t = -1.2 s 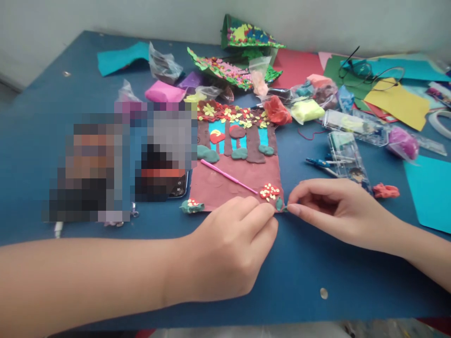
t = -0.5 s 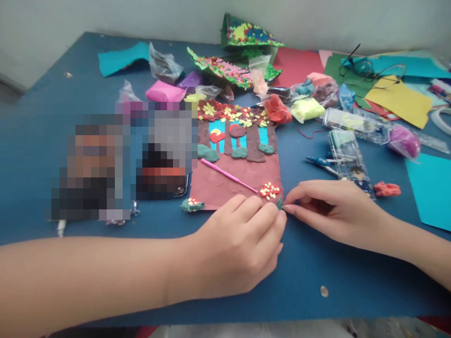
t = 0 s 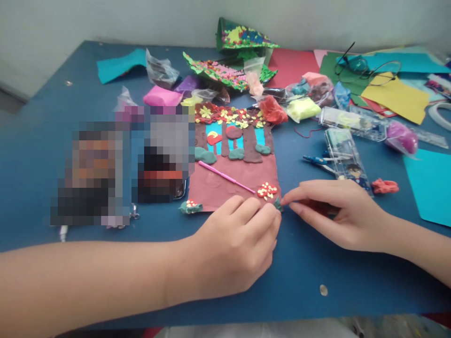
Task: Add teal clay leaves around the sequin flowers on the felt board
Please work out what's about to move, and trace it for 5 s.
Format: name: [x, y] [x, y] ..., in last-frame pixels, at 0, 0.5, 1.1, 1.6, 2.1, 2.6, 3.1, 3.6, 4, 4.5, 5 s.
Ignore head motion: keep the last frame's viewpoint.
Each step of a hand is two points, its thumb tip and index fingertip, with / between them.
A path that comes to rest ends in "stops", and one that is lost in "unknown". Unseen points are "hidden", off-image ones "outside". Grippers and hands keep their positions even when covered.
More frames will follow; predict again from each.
teal clay lump: hidden hidden [282, 265] [284, 269] [286, 266] [285, 253] [278, 272] stops
small teal clay leaf: hidden hidden hidden hidden hidden hidden hidden [306, 218] [298, 215] [320, 226] [330, 218]
left hand: [275, 240]/[279, 220] [278, 249]/[277, 228] [283, 295]/[296, 274] [292, 279]/[294, 266] [286, 272]/[269, 285] [282, 273]/[282, 247] [286, 273]/[286, 239] [283, 273]/[282, 242] [276, 259]/[274, 256] [271, 245]/[271, 257] [271, 246]/[268, 258]
right hand: [297, 204]/[285, 208] [306, 224]/[289, 222] [300, 269]/[292, 255] [310, 272]/[302, 268] [316, 218]/[297, 219] [321, 214]/[300, 214] [305, 222]/[304, 227] [294, 245]/[305, 224] [341, 253]/[299, 221] [304, 235]/[314, 237] [321, 224]/[290, 209]

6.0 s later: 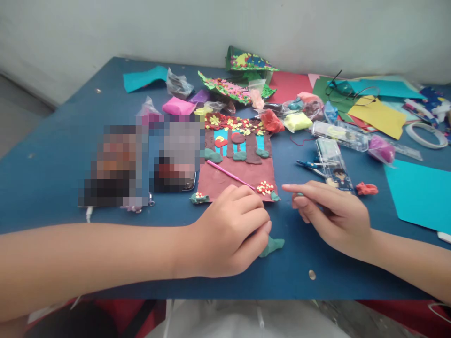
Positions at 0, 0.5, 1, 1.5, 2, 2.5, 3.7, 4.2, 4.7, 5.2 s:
small teal clay leaf: [300, 195] [293, 204] hidden hidden hidden [297, 218] hidden [274, 218] [280, 189] [278, 197]
left hand: [266, 223]/[261, 236] [266, 223]/[263, 236] [266, 223]/[263, 236] [266, 224]/[261, 237] [266, 224]/[261, 238] [266, 224]/[261, 237] [273, 215]/[268, 234] [267, 217]/[261, 236] [263, 214]/[271, 219] [266, 220]/[275, 207]
right hand: [297, 199]/[279, 195] [293, 204]/[285, 208] [286, 208]/[283, 207] [295, 200]/[287, 202] [295, 206]/[304, 217] [290, 218]/[315, 232] [286, 228]/[270, 214] [279, 220]/[272, 212] [282, 188]/[283, 193] [283, 192]/[286, 202]

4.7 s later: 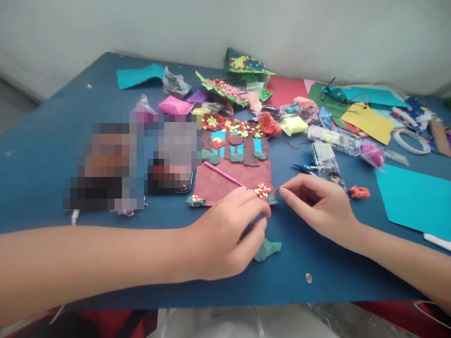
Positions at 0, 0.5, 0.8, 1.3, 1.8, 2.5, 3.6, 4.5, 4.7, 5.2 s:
teal clay lump: [266, 250] [266, 250] [266, 250] [266, 250] [266, 250] [268, 248] [276, 239] stops
left hand: [263, 217]/[270, 222] [265, 223]/[273, 210] [266, 222]/[273, 209] [266, 222]/[272, 211] [266, 222]/[273, 210] [289, 269]/[268, 239] [275, 257]/[257, 254] [268, 235]/[261, 230] stops
right hand: [281, 190]/[282, 196] [282, 194]/[284, 205] [281, 195]/[284, 205] [280, 197]/[279, 200] [294, 207]/[280, 204] [283, 246]/[283, 243] [299, 201]/[291, 204] [293, 203]/[308, 220] [289, 207]/[315, 226] [286, 212]/[316, 232]

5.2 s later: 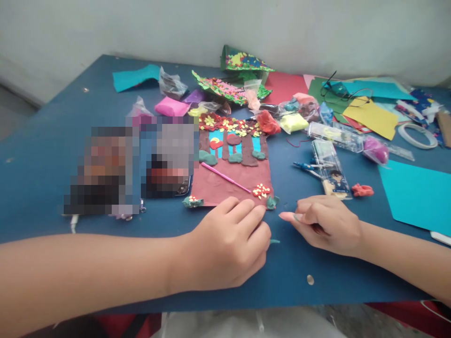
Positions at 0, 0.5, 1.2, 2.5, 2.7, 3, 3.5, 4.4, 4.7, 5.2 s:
small teal clay leaf: [298, 217] [287, 226] [287, 254] [283, 267] [282, 267] [285, 269] [281, 224] [276, 204] stops
left hand: [268, 238]/[261, 232] [267, 237]/[262, 233] [282, 260]/[275, 253] [281, 293]/[274, 274] [279, 293]/[269, 271] [280, 286]/[268, 270] [278, 257]/[269, 241] [269, 237]/[266, 217] [270, 234]/[274, 212] [268, 235]/[279, 210]
right hand: [285, 214]/[316, 235] [281, 227]/[303, 229] [280, 270]/[299, 241] [286, 269]/[282, 267] [284, 267]/[284, 267] [283, 264]/[285, 268] [282, 219]/[286, 224] [281, 199]/[280, 204] stops

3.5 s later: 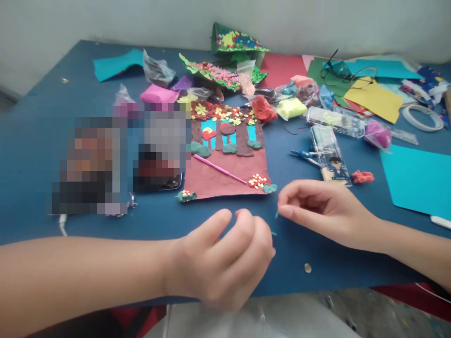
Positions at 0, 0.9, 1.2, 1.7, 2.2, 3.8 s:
small teal clay leaf: [277, 214] [273, 194] [271, 193] stops
left hand: [273, 248]/[263, 232] [264, 228]/[261, 208] [265, 225]/[270, 202] [263, 226]/[274, 200] [266, 228]/[275, 201] [259, 220]/[264, 204]
right hand: [277, 209]/[281, 214] [277, 189]/[276, 193] [277, 189]/[274, 193] [276, 188]/[275, 191] [287, 187]/[279, 189] [288, 209]/[269, 193]

